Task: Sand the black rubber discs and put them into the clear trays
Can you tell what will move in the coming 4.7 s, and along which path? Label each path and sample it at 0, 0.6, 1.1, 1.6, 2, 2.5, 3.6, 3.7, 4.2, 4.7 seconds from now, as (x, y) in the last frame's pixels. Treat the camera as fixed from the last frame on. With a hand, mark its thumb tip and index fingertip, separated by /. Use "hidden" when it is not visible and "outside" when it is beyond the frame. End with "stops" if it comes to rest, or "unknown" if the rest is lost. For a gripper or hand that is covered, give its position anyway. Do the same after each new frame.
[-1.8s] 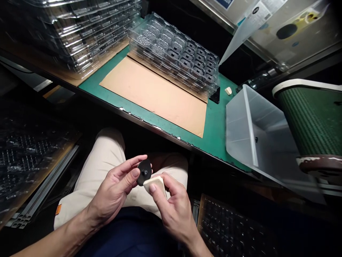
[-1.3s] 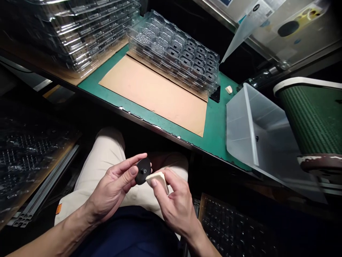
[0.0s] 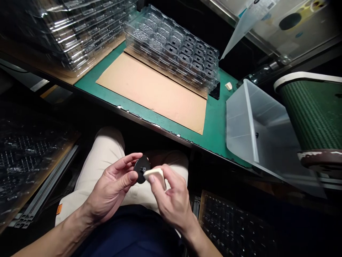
black rubber disc: (142, 170) (140, 193) (142, 170) (142, 174) (139, 185) (134, 200) (136, 204) (138, 194) (143, 167) (142, 175)
cream sanding block: (155, 176) (147, 183) (155, 178) (158, 171) (152, 177) (141, 194) (139, 197) (143, 188) (153, 177) (160, 164)
left hand: (139, 170)/(139, 155) (141, 174)/(149, 185) (141, 175)/(142, 156) (139, 177)/(141, 156) (134, 179)/(143, 166) (136, 177)/(148, 185) (139, 177)/(149, 184) (137, 175)/(147, 170) (141, 179)/(138, 152) (136, 178)/(141, 153)
right hand: (153, 177)/(150, 180) (153, 185)/(145, 177) (153, 177)/(152, 181) (157, 172)/(154, 174) (151, 180)/(149, 179) (144, 193)/(135, 187) (143, 195)/(134, 190) (147, 188)/(141, 182) (150, 175)/(148, 179) (161, 168)/(158, 157)

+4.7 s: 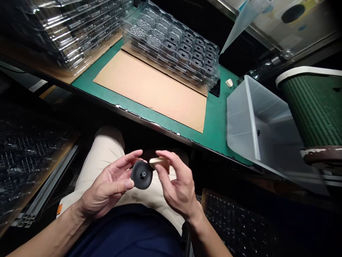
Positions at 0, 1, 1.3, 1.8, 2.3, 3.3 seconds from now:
black rubber disc: (142, 175) (145, 176) (143, 184) (154, 173) (147, 176) (154, 173)
cream sanding block: (159, 163) (154, 192) (152, 202) (160, 189) (155, 195) (161, 196)
left hand: (135, 178)/(140, 152) (156, 177)/(153, 162) (153, 178)/(151, 173) (155, 176)/(156, 158) (157, 174)/(152, 168) (161, 173)/(154, 159)
right hand: (160, 167)/(158, 157) (158, 175)/(154, 190) (153, 181)/(150, 194) (163, 170)/(159, 184) (158, 175)/(152, 191) (163, 178)/(161, 190)

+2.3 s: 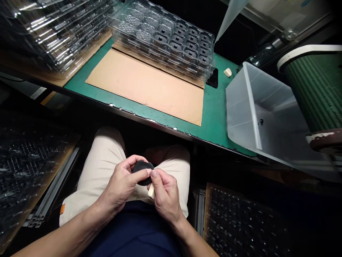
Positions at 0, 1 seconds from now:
black rubber disc: (143, 172) (150, 169)
left hand: (153, 170)/(149, 164) (158, 169)/(150, 155)
right hand: (153, 170)/(149, 187) (158, 173)/(158, 185)

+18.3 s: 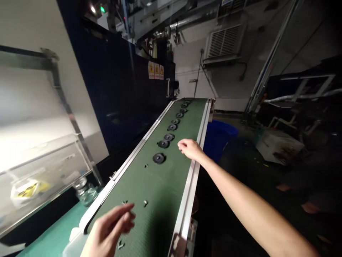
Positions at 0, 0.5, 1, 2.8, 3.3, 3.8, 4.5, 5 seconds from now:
black rubber disc: (159, 158) (157, 180) (155, 215) hidden hidden hidden hidden hidden
black rubber disc: (164, 143) (164, 142) (151, 181) hidden hidden hidden hidden hidden
black rubber disc: (173, 127) (169, 128) (166, 129) hidden hidden hidden hidden hidden

